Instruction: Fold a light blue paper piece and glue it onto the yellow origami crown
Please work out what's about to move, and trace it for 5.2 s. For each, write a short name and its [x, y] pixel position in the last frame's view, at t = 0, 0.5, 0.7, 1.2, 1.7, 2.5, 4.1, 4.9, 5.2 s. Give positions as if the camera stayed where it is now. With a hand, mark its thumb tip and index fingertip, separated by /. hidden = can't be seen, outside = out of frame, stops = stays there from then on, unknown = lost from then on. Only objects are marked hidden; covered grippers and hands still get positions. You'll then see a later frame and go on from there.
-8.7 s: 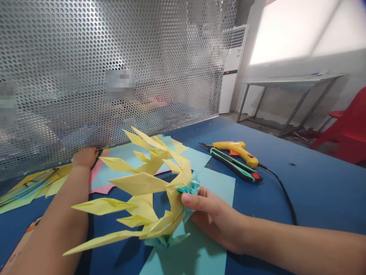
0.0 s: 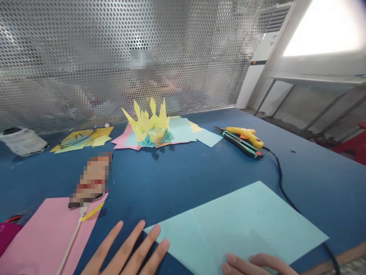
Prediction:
light blue paper sheet: hidden hidden hidden [206, 206] [190, 192] [186, 192] [193, 200] [196, 200] [188, 201]

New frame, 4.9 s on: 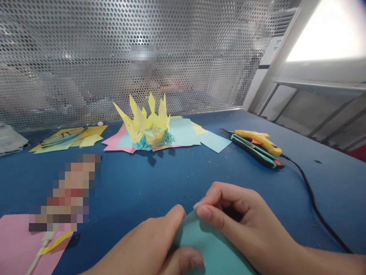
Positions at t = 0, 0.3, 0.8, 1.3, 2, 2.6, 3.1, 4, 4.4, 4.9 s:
light blue paper sheet: [212, 252] [196, 246] [195, 242] [184, 245] [199, 263] [199, 251] [175, 231] [176, 241] [173, 249] [172, 253]
green and black utility knife: [255, 150] [255, 150] [255, 150] [255, 150] [255, 150] [255, 150] [255, 150] [247, 145] [246, 143] [228, 149]
right hand: [191, 213]/[202, 224] [190, 211]/[202, 227] [193, 202]/[193, 219] [198, 201]/[207, 224] [193, 225]/[194, 232] [203, 195]/[205, 204] [215, 172]/[221, 178] [239, 139]/[240, 146] [240, 148]/[251, 153] [229, 161]/[232, 149]

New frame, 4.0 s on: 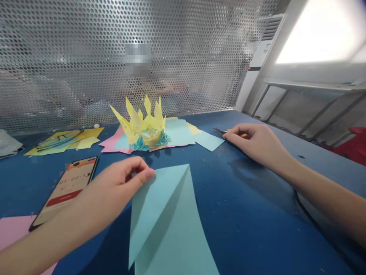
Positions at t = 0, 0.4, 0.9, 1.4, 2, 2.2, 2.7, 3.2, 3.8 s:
light blue paper sheet: [170, 228] [168, 236] [167, 238] [166, 239] [173, 236] [172, 234] [173, 231] stops
green and black utility knife: [237, 143] [237, 141] [220, 149] [207, 179] [206, 193] [207, 191] [204, 192] [201, 196] [204, 195]
left hand: [154, 168]/[142, 187] [161, 201]/[164, 177] unknown
right hand: [228, 137]/[229, 143] [231, 146]/[241, 150] [220, 158]/[221, 146] [215, 176]/[206, 179] [208, 198]/[198, 194] [209, 199]/[195, 186] [205, 199]/[201, 190] [201, 203]/[202, 200] [205, 201]/[205, 198]

